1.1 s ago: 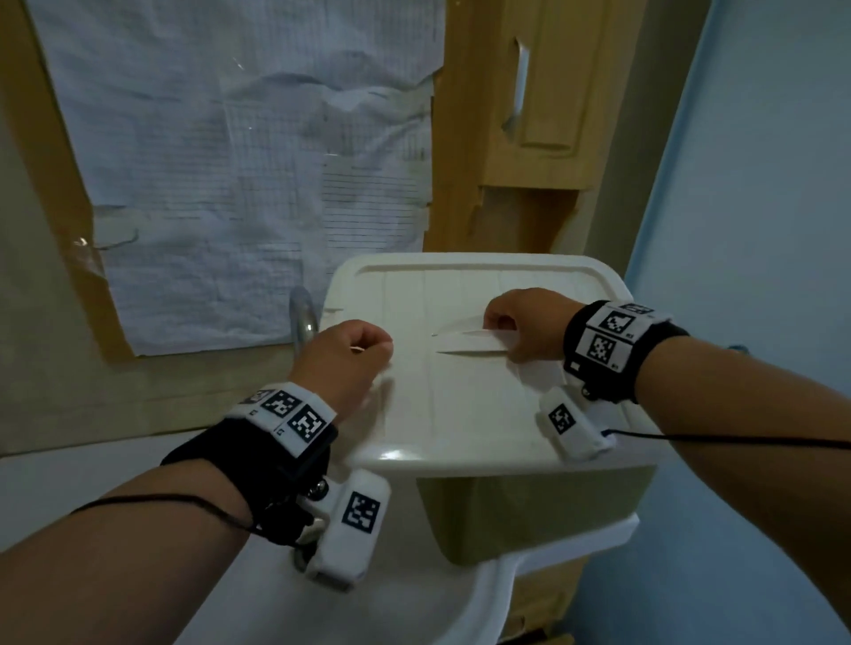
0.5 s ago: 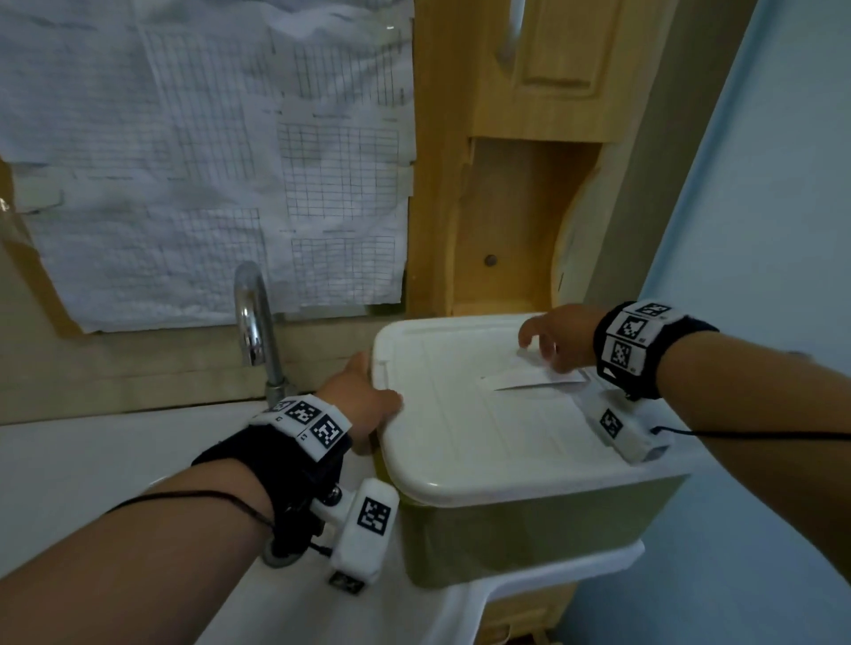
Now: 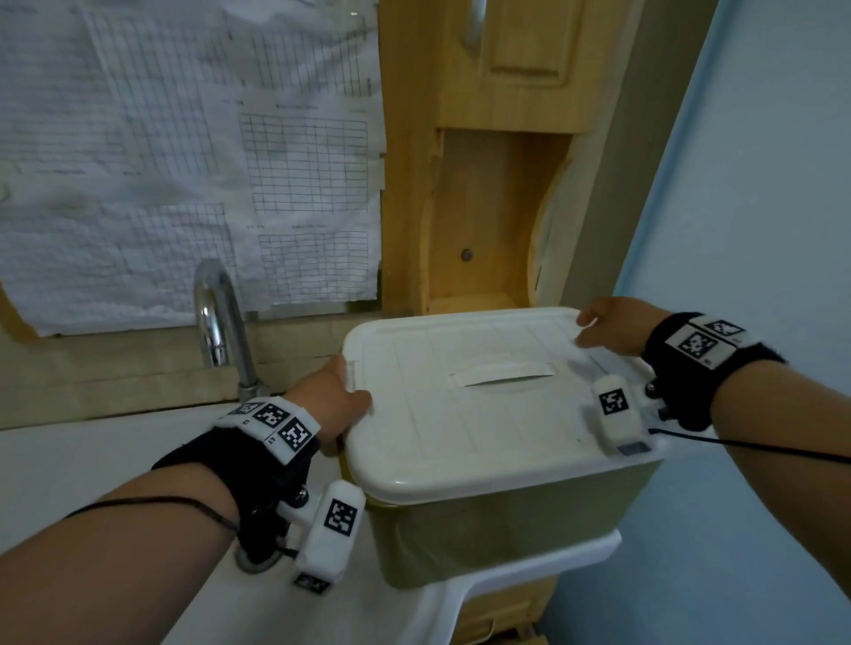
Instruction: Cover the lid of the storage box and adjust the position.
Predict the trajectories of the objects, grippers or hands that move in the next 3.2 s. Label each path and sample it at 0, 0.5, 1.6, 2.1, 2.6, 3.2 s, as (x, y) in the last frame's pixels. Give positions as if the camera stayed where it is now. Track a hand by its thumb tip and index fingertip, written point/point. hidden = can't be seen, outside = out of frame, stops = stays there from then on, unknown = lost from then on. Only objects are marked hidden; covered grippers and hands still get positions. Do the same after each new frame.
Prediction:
left hand: (371, 396)/(352, 371) (368, 404)/(352, 377) (364, 404)/(345, 406) stops
right hand: (576, 341)/(584, 329) (627, 391)/(629, 368) (654, 394)/(659, 403) (647, 387)/(647, 381) (657, 399)/(645, 367) (647, 391)/(643, 359)

